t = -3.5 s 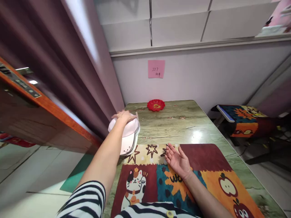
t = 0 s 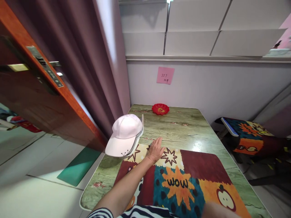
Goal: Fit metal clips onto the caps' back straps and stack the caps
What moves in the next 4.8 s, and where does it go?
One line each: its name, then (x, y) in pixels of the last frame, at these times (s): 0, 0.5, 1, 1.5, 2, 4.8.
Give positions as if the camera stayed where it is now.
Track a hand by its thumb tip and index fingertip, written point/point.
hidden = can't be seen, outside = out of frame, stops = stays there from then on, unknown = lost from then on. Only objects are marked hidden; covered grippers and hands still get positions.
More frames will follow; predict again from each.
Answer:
left hand: (163, 148)/(162, 138) (159, 126)/(163, 143) (158, 116)/(164, 134) (160, 117)/(165, 136) (168, 132)/(165, 145) unknown

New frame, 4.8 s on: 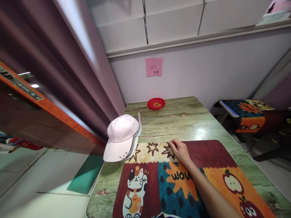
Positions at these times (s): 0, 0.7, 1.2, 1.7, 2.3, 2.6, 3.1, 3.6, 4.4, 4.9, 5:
pink baseball cap: (121, 136) (121, 136) (121, 136) (123, 136) (123, 130) (140, 119) (169, 133) (165, 136) (161, 137) (170, 145) (169, 146)
right hand: (171, 143)/(171, 146) (171, 143)/(171, 146) (172, 145)/(172, 148) (172, 145)/(173, 148) (172, 146)/(173, 148) (171, 146)/(173, 148) (177, 142)/(175, 136) (179, 142)/(175, 139) (181, 149)/(176, 144) (182, 141)/(179, 139) (182, 141)/(178, 139)

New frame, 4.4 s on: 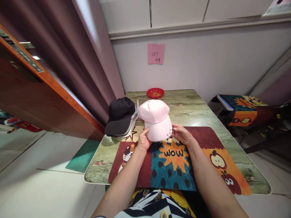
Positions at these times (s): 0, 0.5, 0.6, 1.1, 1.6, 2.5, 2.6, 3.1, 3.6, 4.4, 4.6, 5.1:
pink baseball cap: (156, 119) (164, 127) (163, 128) (162, 127) (159, 126) (172, 117) (168, 120) (160, 124) (159, 123) (164, 123) stops
left hand: (149, 128)/(150, 124) (152, 128)/(155, 125) (151, 127)/(154, 125) (151, 129)/(151, 126) (146, 129)/(149, 126) (146, 126)/(154, 124) (144, 125)/(155, 124) (148, 129)/(147, 121) (153, 129)/(147, 124) (149, 126)/(141, 122) (150, 124)/(142, 118) (165, 117)/(165, 113)
right hand: (173, 129)/(169, 126) (175, 123)/(172, 122) (175, 123)/(172, 122) (173, 128)/(171, 122) (172, 129)/(171, 130) (177, 121)/(179, 113) (175, 123)/(176, 118) (174, 123)/(172, 121) (173, 127)/(174, 115) (181, 114)/(177, 112) (165, 114)/(165, 112) (167, 128)/(167, 125)

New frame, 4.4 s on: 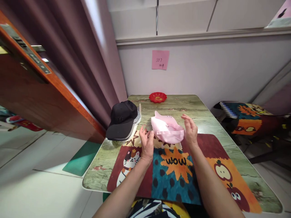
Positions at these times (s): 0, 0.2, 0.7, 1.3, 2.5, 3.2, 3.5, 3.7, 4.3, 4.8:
left hand: (152, 131)/(144, 126) (153, 129)/(145, 122) (169, 122)/(169, 119) (161, 121)/(162, 122) (166, 121)/(165, 115) (165, 121)/(163, 116) (166, 122)/(164, 116) (167, 122)/(165, 116) (168, 123)/(168, 118) (168, 123)/(167, 118)
right hand: (185, 120)/(180, 117) (169, 119)/(168, 118) (170, 134)/(171, 131) (178, 114)/(175, 117) (171, 111)/(169, 116) (169, 116)/(169, 122) (168, 116)/(169, 123) (168, 116)/(171, 123) (168, 119)/(171, 125) (168, 119)/(169, 123)

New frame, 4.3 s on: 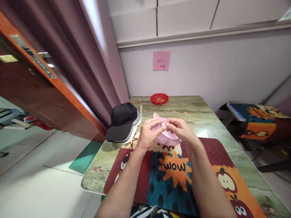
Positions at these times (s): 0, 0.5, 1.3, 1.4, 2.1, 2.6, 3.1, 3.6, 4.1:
left hand: (165, 128)/(165, 122) (165, 128)/(164, 122) (165, 129)/(164, 123) (165, 128)/(164, 123) (164, 128)/(163, 122) (164, 128)/(164, 122) (162, 127)/(162, 122) (162, 127)/(164, 122) (161, 125)/(160, 127)
right hand: (164, 123)/(168, 130) (165, 123)/(166, 127) (163, 124)/(165, 128) (163, 124)/(165, 128) (163, 124)/(164, 126) (163, 123)/(165, 125) (162, 127)/(160, 121) stops

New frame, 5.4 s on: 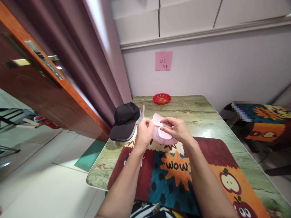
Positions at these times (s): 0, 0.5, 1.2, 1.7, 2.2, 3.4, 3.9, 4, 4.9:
left hand: (152, 123)/(152, 124) (154, 120)/(153, 122) (162, 126)/(161, 127) (164, 124)/(161, 129) (164, 128)/(168, 128) (169, 129)/(166, 126) (169, 128)/(169, 123) stops
right hand: (161, 128)/(160, 124) (169, 131)/(167, 129) (165, 126)/(165, 123) (161, 129)/(159, 125) (166, 123)/(166, 127) (168, 123)/(170, 124) (171, 125)/(171, 125) (171, 124)/(171, 126) (168, 126)/(169, 125)

